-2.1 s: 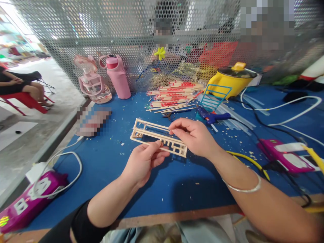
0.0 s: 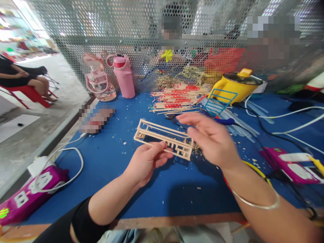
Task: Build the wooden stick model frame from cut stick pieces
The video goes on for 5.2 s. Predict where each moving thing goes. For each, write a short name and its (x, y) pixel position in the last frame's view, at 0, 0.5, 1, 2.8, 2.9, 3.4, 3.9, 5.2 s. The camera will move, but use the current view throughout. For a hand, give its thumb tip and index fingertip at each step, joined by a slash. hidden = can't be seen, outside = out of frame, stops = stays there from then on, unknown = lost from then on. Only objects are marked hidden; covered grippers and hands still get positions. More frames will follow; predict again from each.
wooden stick model frame: (164, 139) (165, 138) (164, 138) (165, 138) (164, 137) (154, 134) (169, 131) (169, 131)
red and yellow handled scissors: (243, 165) (243, 165) (243, 165) (209, 150) (192, 136) (159, 130) (238, 162) (204, 178)
small cut wooden stick piece: hidden hidden hidden hidden hidden hidden (212, 173) (179, 161)
left hand: (166, 142)/(168, 146) (166, 141)/(168, 144) (165, 143)/(168, 145) (165, 143)/(167, 144) (167, 143)/(168, 144) (166, 140)/(169, 143) (171, 136)/(171, 143) (180, 163)/(182, 171)

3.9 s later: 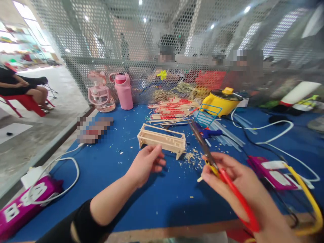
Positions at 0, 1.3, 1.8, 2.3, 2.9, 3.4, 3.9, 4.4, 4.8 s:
red and yellow handled scissors: (215, 167) (189, 184) (188, 189) (189, 189) (188, 189) (187, 194) (197, 174) (226, 184) (223, 181)
small cut wooden stick piece: (200, 180) (171, 169) (171, 175) (171, 172) (169, 172) (170, 171) (171, 171) (168, 165) (164, 161)
left hand: (164, 146)/(165, 152) (172, 171)/(174, 178) (165, 178)/(175, 183) (167, 177)/(173, 186) (166, 177)/(170, 182) (170, 187)/(176, 187) (177, 173)/(173, 174) (174, 164)/(170, 162) (169, 157)/(163, 162)
right hand: (199, 172)/(200, 160) (181, 218)/(178, 178) (178, 235)/(176, 185) (178, 207)/(179, 185) (176, 203)/(177, 188) (176, 218)/(173, 189) (186, 178)/(187, 167) (226, 189)/(227, 181) (195, 143)/(194, 143)

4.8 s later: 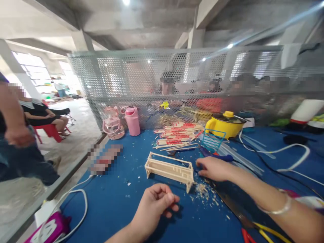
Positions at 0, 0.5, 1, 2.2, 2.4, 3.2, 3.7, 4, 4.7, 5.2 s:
blue handled cutting pliers: (175, 153) (178, 143) hidden (199, 216) (172, 214) (181, 198) (178, 192) (183, 185) (173, 194) (178, 199)
small cut wooden stick piece: (172, 196) (165, 190) hidden hidden hidden hidden hidden hidden hidden hidden
left hand: (176, 192)/(171, 197) (173, 191)/(171, 193) (167, 197)/(174, 197) (167, 211)/(169, 212) (168, 214)/(175, 221) outside outside outside (171, 202)/(163, 216) (177, 219)/(166, 233)
right hand: (204, 171)/(203, 172) (194, 141)/(195, 143) unknown

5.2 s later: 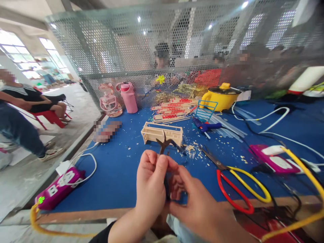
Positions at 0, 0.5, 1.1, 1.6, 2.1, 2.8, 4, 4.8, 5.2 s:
blue handled cutting pliers: (168, 146) (176, 159) (185, 144) (187, 139) (190, 129) (186, 133) (175, 157) stops
small cut wooden stick piece: hidden hidden (167, 142) (160, 142) (177, 151) (175, 153) (167, 149) stops
left hand: (164, 151)/(156, 161) (179, 168)/(168, 175) (170, 142)/(170, 139) (164, 141)/(165, 142) (176, 151)/(176, 149) (172, 158)/(180, 153) (165, 152)/(170, 153) stops

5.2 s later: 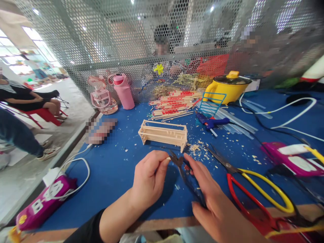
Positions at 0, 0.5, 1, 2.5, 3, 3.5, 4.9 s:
blue handled cutting pliers: (181, 165) (182, 166) (180, 167) (182, 167) (182, 168) (183, 170) (202, 157)
small cut wooden stick piece: (169, 159) (170, 160) (173, 161) (173, 160) (173, 163) (174, 164) (172, 158)
left hand: (166, 161)/(171, 162) (167, 162)/(173, 163) (168, 163)/(173, 165) (170, 162)/(175, 171) (171, 166)/(178, 170) (173, 168)/(179, 172) (171, 160)/(176, 165)
right hand: (198, 197)/(186, 157) (200, 197)/(187, 159) (199, 199)/(186, 161) (197, 192)/(187, 158) (197, 194)/(186, 161) (195, 195)/(185, 167) (202, 185)/(194, 162)

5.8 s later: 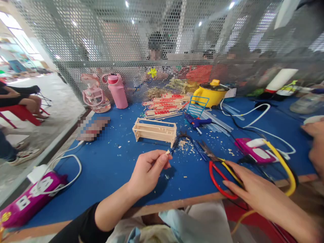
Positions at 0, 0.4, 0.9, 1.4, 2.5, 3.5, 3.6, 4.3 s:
red and yellow handled scissors: (216, 161) (209, 172) (194, 200) (194, 199) hidden (212, 149) stops
small cut wooden stick piece: (168, 153) (171, 166) (174, 165) (174, 168) (171, 167) (161, 145) (160, 145) (158, 124)
left hand: (168, 156)/(172, 161) (170, 170)/(176, 176) (173, 170)/(177, 176) (174, 171)/(176, 185) (170, 168)/(169, 181) (163, 147)/(161, 160) (162, 145)/(162, 158) (152, 125)/(159, 131)

